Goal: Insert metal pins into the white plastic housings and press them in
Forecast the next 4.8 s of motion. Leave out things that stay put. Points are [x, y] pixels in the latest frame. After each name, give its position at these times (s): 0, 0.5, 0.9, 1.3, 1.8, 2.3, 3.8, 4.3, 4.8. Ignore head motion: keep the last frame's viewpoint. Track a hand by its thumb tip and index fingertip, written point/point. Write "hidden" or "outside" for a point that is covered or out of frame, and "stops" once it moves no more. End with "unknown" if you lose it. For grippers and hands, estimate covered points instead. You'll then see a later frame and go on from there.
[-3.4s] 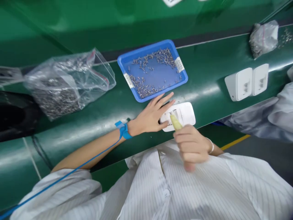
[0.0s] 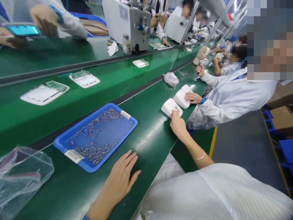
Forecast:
white plastic housing: [171, 108] [139, 150] [137, 152] [137, 153] [137, 153] [136, 157] [133, 163] [137, 157] [136, 159]
yellow-handled pressing tool: hidden hidden hidden hidden hidden [121, 178] [120, 164] [125, 171] [139, 149]
left hand: [138, 169]/[138, 157] [138, 164]/[129, 148] [139, 165]/[129, 146] [138, 166]/[130, 148] [138, 167]/[129, 148] [130, 161]/[130, 150] [131, 159]/[131, 148] [135, 162]/[130, 148] [135, 162]/[127, 147]
right hand: [172, 116]/[172, 114] [135, 165]/[137, 166] [134, 162]/[136, 163] [132, 161]/[137, 160] [132, 161]/[134, 160] [118, 147]/[138, 161] [106, 154]/[123, 163] [133, 187]/[145, 176] [145, 155]/[153, 154]

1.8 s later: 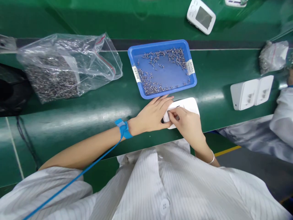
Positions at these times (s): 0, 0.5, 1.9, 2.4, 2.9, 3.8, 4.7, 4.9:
white plastic housing: [181, 111] [180, 115] [175, 117] [182, 116] [183, 117] [148, 50] hidden hidden
yellow-handled pressing tool: hidden [192, 124] [172, 109] [172, 118] [198, 111] hidden hidden hidden
left hand: [171, 121]/[174, 102] [170, 112]/[173, 103] [171, 112]/[174, 102] [172, 116]/[173, 102] [173, 117]/[174, 99] [149, 54]/outside [155, 88]/[152, 71] [158, 95]/[164, 92]
right hand: [170, 113]/[170, 114] [254, 91]/[216, 124] [169, 91]/[172, 109] [177, 136]/[182, 134] [209, 122]/[201, 125] [177, 83]/[173, 81] [171, 94]/[163, 84] [165, 101]/[156, 92]

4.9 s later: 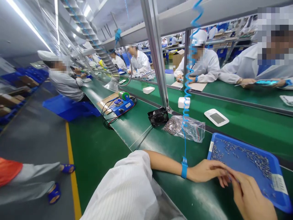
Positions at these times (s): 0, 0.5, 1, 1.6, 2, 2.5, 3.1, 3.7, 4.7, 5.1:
white plastic housing: outside outside outside outside outside outside [250, 217] outside stops
left hand: [227, 171]/[232, 175] [229, 178]/[232, 183] [231, 183]/[232, 182] [231, 194]/[236, 198] [224, 205]/[235, 213] [228, 218]/outside outside/[243, 196] [226, 217]/[241, 199] [228, 219]/[242, 199] [230, 204]/[240, 200]
right hand: [231, 183]/[225, 168] [234, 187]/[226, 174] [233, 199]/[223, 183] [233, 199]/[232, 199] [231, 211]/[228, 209] unknown

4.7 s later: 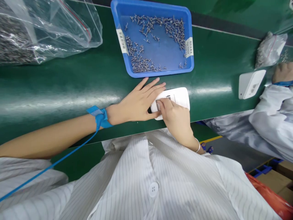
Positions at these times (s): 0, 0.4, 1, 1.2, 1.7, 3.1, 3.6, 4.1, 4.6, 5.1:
white plastic housing: [171, 102] [169, 104] [164, 105] [164, 105] [164, 105] [169, 102] [179, 106] [171, 2] outside outside
yellow-handled pressing tool: hidden [188, 114] [162, 96] [160, 96] [158, 95] [158, 104] [209, 68] hidden hidden hidden
left hand: [162, 112]/[168, 89] [161, 102]/[167, 91] [162, 102]/[166, 89] [162, 103]/[166, 89] [161, 102]/[165, 88] [161, 108]/[166, 88] [175, 121]/[189, 85] unknown
right hand: [159, 103]/[161, 105] [225, 97]/[196, 123] [194, 71]/[170, 92] [214, 58]/[187, 96] [198, 56]/[183, 94] [162, 141]/[166, 135] [197, 65]/[193, 78] [167, 68]/[167, 66] [167, 61]/[167, 64] [173, 77]/[169, 74]

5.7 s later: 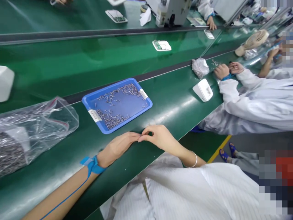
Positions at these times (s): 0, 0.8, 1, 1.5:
white plastic housing: [203, 90] [202, 90] [193, 99] [146, 137]
left hand: [133, 143]/[141, 140] [144, 146]/[146, 142] [146, 145]/[149, 135] [146, 144]/[145, 123]
right hand: [138, 137]/[141, 139] [202, 100]/[204, 96] [189, 107]/[189, 106] [139, 144]/[140, 143]

